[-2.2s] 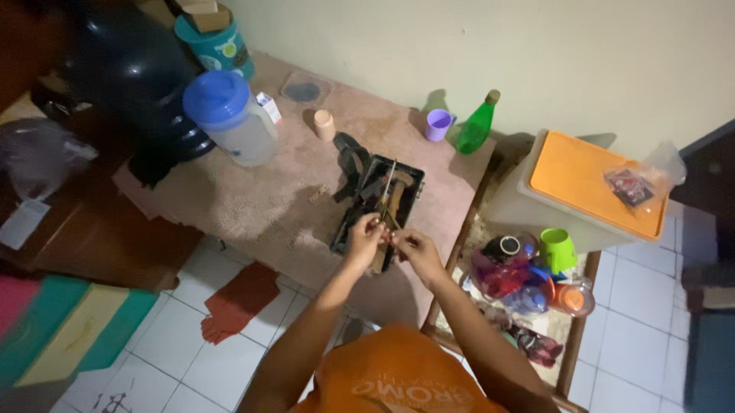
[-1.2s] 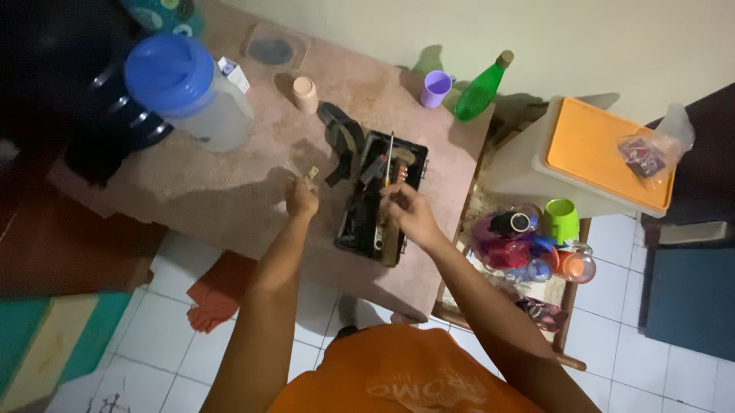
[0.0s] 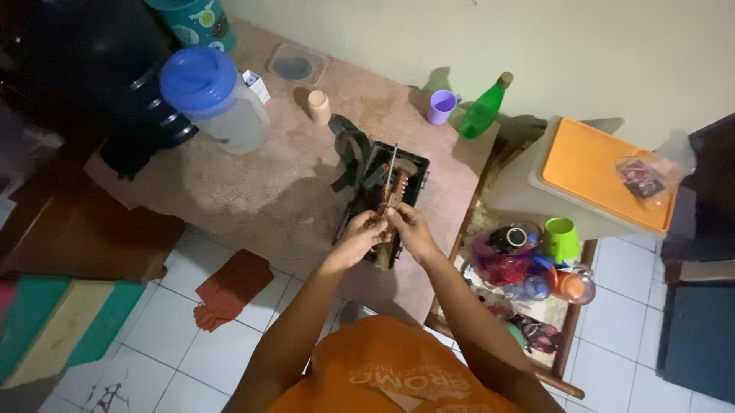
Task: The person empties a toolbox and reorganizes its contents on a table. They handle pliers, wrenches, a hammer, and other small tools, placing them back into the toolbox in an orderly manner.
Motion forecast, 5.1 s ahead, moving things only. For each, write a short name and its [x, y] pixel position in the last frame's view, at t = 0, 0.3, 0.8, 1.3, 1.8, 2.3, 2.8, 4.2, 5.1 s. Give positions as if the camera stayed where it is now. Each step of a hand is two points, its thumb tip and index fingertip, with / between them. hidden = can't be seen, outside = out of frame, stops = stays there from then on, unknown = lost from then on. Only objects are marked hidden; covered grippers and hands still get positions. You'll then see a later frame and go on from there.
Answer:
brass hinge: [387, 213] [402, 226] [405, 222] [398, 222] [347, 185] [323, 179] [318, 179] [324, 183] [360, 188]
left hand: [383, 222]/[383, 222] [403, 232]/[397, 231] [392, 228]/[395, 230] [390, 224]/[391, 218] [344, 201]/[347, 194] [325, 195]/[328, 186] [318, 191]/[321, 190] [327, 194]/[329, 198] [339, 185]/[354, 168]
right hand: [390, 211]/[384, 210] [404, 220]/[406, 225] [407, 222]/[399, 221] [398, 217]/[398, 219] [347, 191]/[349, 195] [332, 187]/[332, 192] [326, 188]/[328, 195] [337, 192]/[333, 198] [363, 201]/[370, 193]

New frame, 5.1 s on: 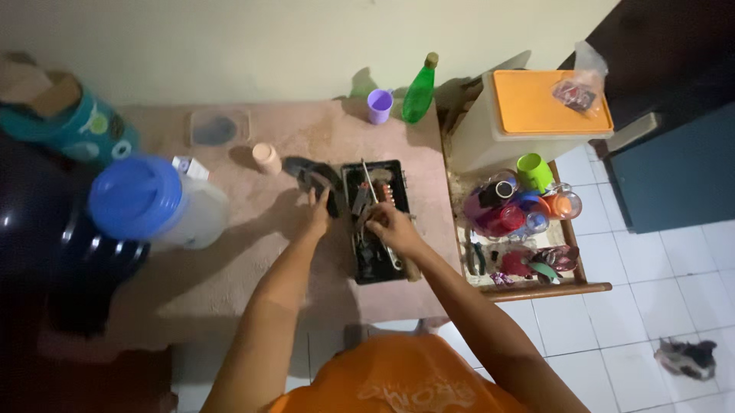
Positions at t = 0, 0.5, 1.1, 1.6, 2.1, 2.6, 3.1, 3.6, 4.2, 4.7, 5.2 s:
black rubber strap: [315, 180] [321, 191] [320, 203] [350, 206] [378, 209] [381, 200] [391, 184] [380, 202] [400, 202] [420, 190] [412, 194]
left hand: [320, 214]/[325, 190] [326, 223]/[326, 208] [321, 228]/[315, 215] [367, 232]/[356, 216] [336, 212]/[338, 221] [371, 165]/[378, 154] [391, 233]/[380, 236] [371, 193]/[374, 184] [371, 228]/[367, 209] [449, 233]/[435, 213] [428, 229]/[416, 217]
right hand: [368, 223]/[369, 212] [357, 222]/[358, 213] [358, 228]/[356, 219] [360, 204]/[347, 204] [400, 211]/[402, 211] [399, 200]/[398, 202] [414, 169]/[402, 173] [397, 215]/[399, 213] [425, 200]/[422, 199] [434, 181]/[431, 182] [434, 184]/[429, 186]

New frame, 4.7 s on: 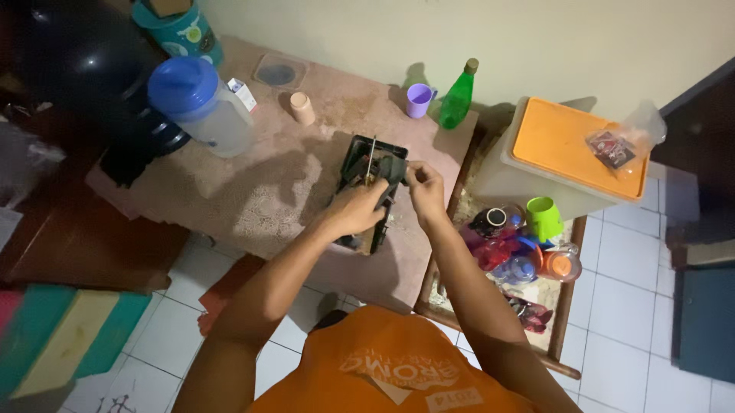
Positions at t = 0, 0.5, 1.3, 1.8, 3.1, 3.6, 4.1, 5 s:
black rubber strap: [390, 172] [384, 174] [370, 173] [375, 167] [346, 224] hidden hidden hidden
long screwdriver with yellow and black handle: [369, 170] [369, 170] [369, 170] [369, 170] [369, 170] [369, 170] [375, 169] [342, 168]
left hand: [386, 209]/[383, 189] [382, 208]/[378, 195] [358, 176]/[358, 160] [350, 177]/[347, 178] [355, 221]/[347, 206] [369, 203]/[360, 203] [368, 191]/[372, 199] [347, 172]/[358, 177]
right hand: [404, 169]/[402, 169] [397, 167]/[392, 167] [382, 180]/[386, 179] [389, 166]/[386, 165] [381, 210]/[381, 205] [397, 217]/[395, 214] [387, 203]/[385, 203] [359, 200]/[355, 187]

